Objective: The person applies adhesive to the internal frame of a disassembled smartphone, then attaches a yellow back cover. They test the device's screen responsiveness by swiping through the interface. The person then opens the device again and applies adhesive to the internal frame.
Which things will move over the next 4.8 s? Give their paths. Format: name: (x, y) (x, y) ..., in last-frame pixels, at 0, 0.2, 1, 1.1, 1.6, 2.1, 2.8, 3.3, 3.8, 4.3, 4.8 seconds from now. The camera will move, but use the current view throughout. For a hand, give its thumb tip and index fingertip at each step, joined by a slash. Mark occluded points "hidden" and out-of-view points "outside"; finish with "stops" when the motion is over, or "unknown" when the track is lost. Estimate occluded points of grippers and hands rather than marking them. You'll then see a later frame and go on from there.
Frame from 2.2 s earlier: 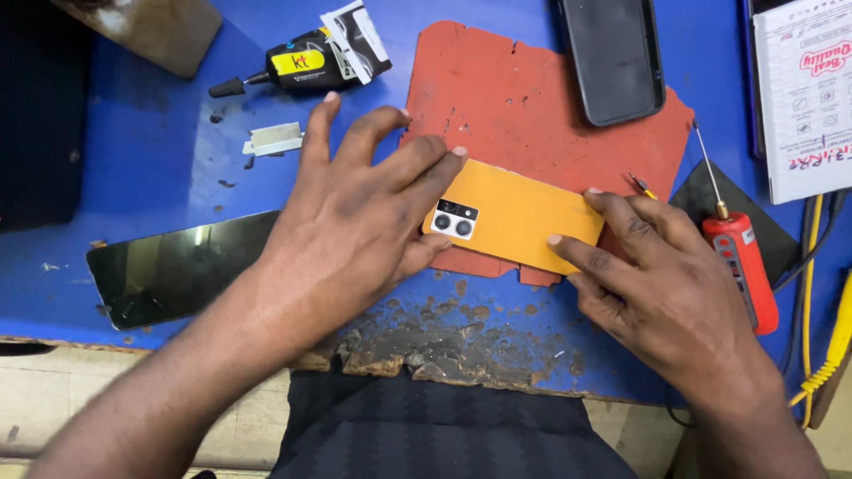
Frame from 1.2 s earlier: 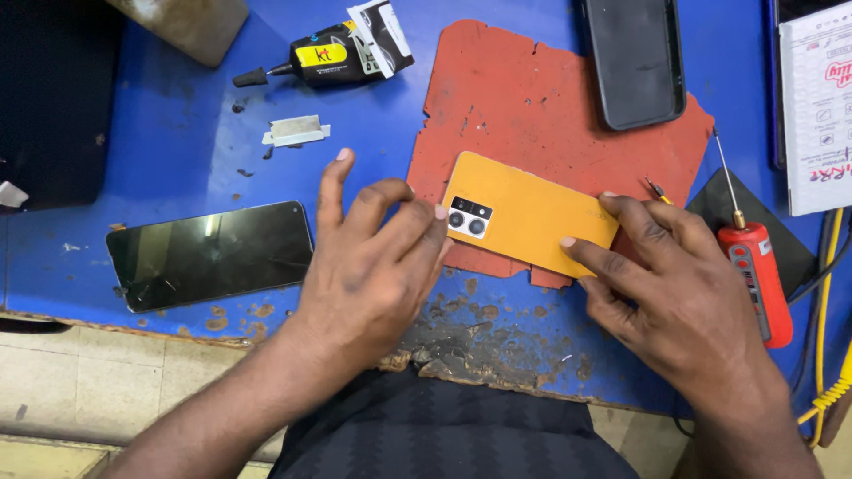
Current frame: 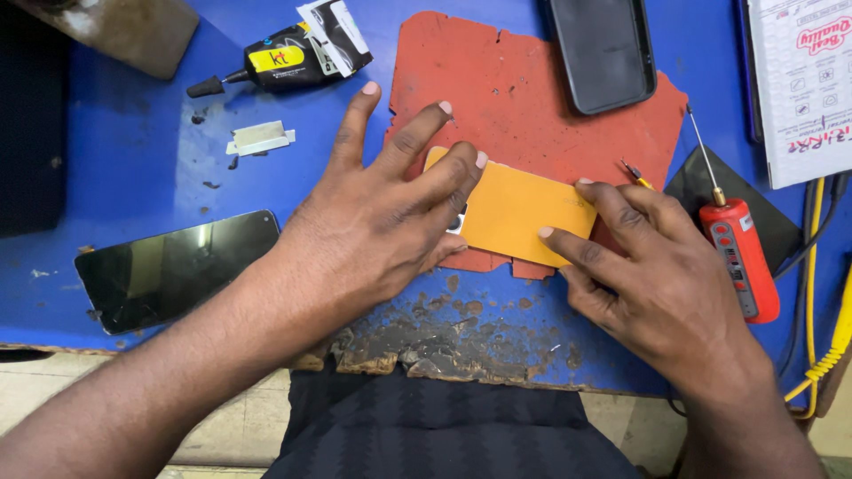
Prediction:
yellow-backed smartphone: (509, 210) (508, 209) (508, 215) (510, 215) (497, 263) (540, 216) (527, 107) (524, 110) (549, 114) (524, 103) (536, 121)
left hand: (457, 254)/(464, 173) (459, 251)/(470, 166) (522, 265)/(537, 177) (525, 267)/(539, 177) (488, 297)/(516, 230) (513, 253)/(524, 150) (518, 73)/(524, 13) (519, 76)/(521, 17) (473, 45)/(594, 53) (432, 23)/(591, 51) (470, 40)/(583, 81)
right hand: (570, 273)/(548, 231) (563, 273)/(552, 230) (533, 278)/(543, 243) (534, 281)/(544, 244) (525, 320)/(534, 280) (577, 244)/(587, 221) (561, 178)/(610, 82) (553, 180)/(604, 86) (561, 180)/(650, 61) (550, 213)/(627, 132) (596, 194)/(643, 77)

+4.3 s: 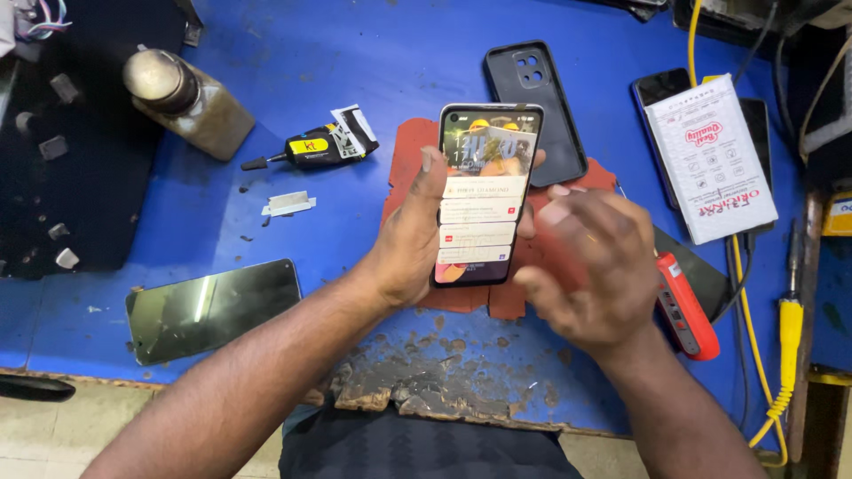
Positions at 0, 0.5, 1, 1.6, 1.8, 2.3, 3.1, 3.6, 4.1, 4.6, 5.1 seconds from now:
yellow-backed smartphone: (485, 196) (496, 208) (482, 196) (482, 192) (481, 193) (478, 186) (476, 188) (479, 189) (468, 180) (457, 177) (458, 175)
left hand: (423, 153)/(525, 165) (446, 161)/(525, 183) (432, 148)/(517, 158) (433, 145)/(516, 161) (432, 148)/(514, 162) (427, 142)/(517, 159) (421, 146)/(509, 158) (424, 148)/(515, 158) (408, 137)/(503, 142) (394, 129)/(503, 137) (399, 128)/(498, 139)
right hand: (513, 269)/(550, 209) (541, 252)/(557, 178) (513, 263)/(521, 218) (520, 258)/(522, 224) (521, 257)/(523, 225) (500, 274)/(499, 233) (491, 278)/(495, 229) (473, 290)/(471, 241) (494, 276)/(484, 247) (485, 298)/(461, 280) (488, 294)/(470, 273)

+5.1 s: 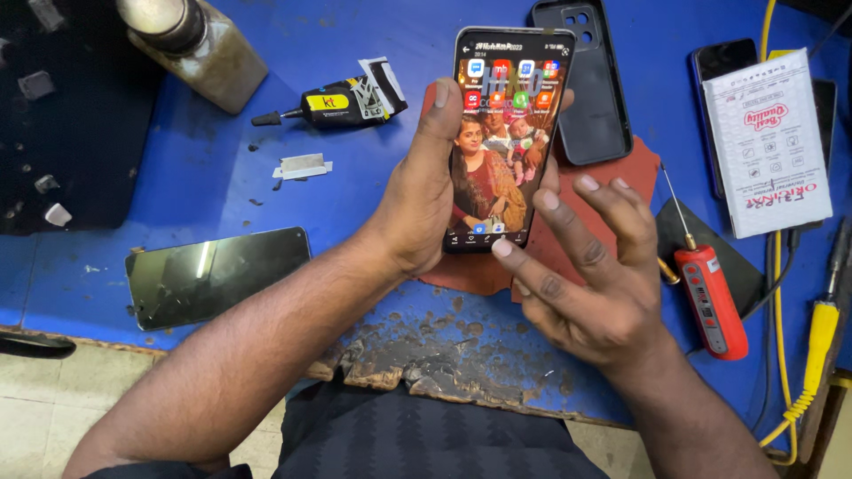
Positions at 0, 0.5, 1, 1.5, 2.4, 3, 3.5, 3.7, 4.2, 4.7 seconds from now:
yellow-backed smartphone: (503, 140) (506, 138) (506, 140) (510, 143) (509, 147) (540, 190) (519, 165) (518, 162) (520, 163) (531, 175)
left hand: (444, 79)/(552, 101) (444, 76)/(538, 87) (445, 86)/(545, 90) (447, 89)/(552, 97) (449, 92)/(552, 108) (500, 135)/(564, 152) (467, 112)/(552, 123) (467, 109)/(556, 121) (469, 110)/(559, 124) (475, 130)/(548, 138)
right hand: (517, 273)/(502, 250) (525, 261)/(508, 235) (517, 260)/(513, 224) (531, 264)/(511, 241) (546, 251)/(531, 233) (547, 210)/(599, 122) (530, 245)/(547, 191) (533, 241)/(549, 191) (542, 229)/(554, 182) (497, 233)/(516, 162)

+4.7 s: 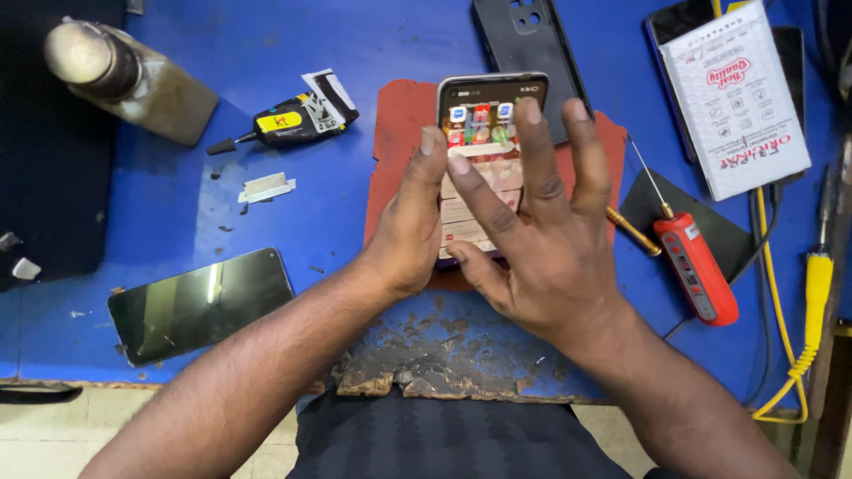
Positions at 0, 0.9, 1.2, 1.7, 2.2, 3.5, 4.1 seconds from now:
yellow-backed smartphone: (487, 170) (385, 124) (367, 117) (366, 120) (443, 156) (473, 174) (373, 112)
left hand: (420, 134)/(502, 130) (295, 91)/(429, 59) (259, 96)/(404, 53) (262, 106)/(403, 56) (373, 138)/(459, 117) (413, 154)/(488, 157) (263, 94)/(413, 51)
right hand: (461, 233)/(466, 161) (447, 250)/(428, 204) (461, 244)/(436, 207) (459, 247)/(435, 210) (465, 216)/(452, 161) (494, 198)/(480, 147) (469, 239)/(437, 207)

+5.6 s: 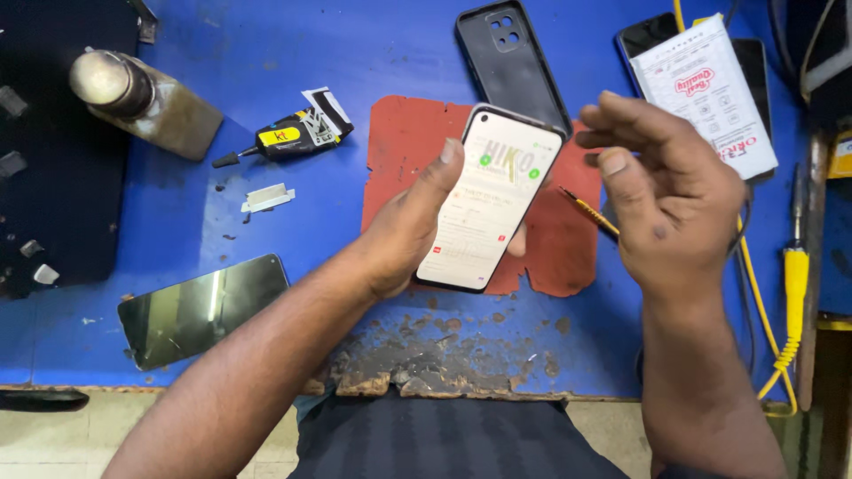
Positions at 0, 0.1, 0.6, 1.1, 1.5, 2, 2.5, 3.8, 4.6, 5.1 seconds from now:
yellow-backed smartphone: (489, 198) (492, 202) (483, 191) (468, 257) (473, 237) (479, 236) (475, 252) (465, 243) (485, 246) (490, 250)
HIKO phone display panel: hidden hidden hidden hidden (473, 235) (476, 236) (494, 217) (498, 201) stops
red rotary glue remover tool: (663, 252) (663, 252) (663, 252) (663, 252) (663, 252) (663, 252) (665, 241) (529, 180) stops
left hand: (446, 140)/(531, 176) (455, 142)/(536, 187) (438, 131)/(528, 184) (517, 208)/(497, 237) (454, 287)/(474, 192) (458, 280)/(481, 198) (471, 235)/(449, 220) (419, 210)/(428, 158) (408, 295)/(414, 248) (361, 253)/(369, 229)
right hand: (607, 152)/(615, 106) (599, 161)/(604, 116) (584, 197)/(597, 151) (519, 272)/(522, 202) (527, 282)/(531, 207) (533, 282)/(537, 206) (643, 249)/(667, 199) (599, 182)/(596, 155) (439, 283)/(422, 225) (449, 288)/(410, 253)

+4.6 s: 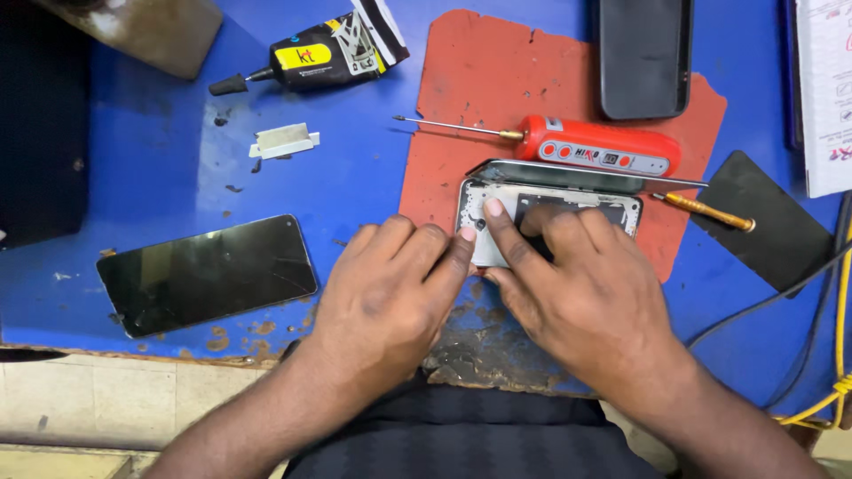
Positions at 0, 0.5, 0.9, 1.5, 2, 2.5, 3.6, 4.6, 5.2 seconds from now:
HIKO phone display panel: (580, 176) (580, 176) (580, 176) (580, 176) (633, 181) (632, 175) (621, 174) (580, 170) (580, 170)
black glue tube with yellow label: (315, 56) (315, 56) (315, 56) (315, 56) (315, 56) (315, 56) (315, 56) (304, 97) (554, 368)
left hand: (448, 287)/(466, 232) (401, 240)/(416, 211) (391, 163)/(410, 133) (461, 197)/(476, 161) (604, 184)/(627, 171) (600, 184)/(622, 170) (581, 189)/(621, 165) (323, 171)/(302, 85) (530, 423)/(526, 360)
right hand: (489, 278)/(482, 204) (501, 286)/(462, 242) (581, 263)/(576, 245) (751, 213)/(753, 167) (688, 225)/(692, 205) (652, 215)/(673, 207) (784, 222)/(788, 215) (749, 311)/(778, 273) (539, 347)/(558, 302)

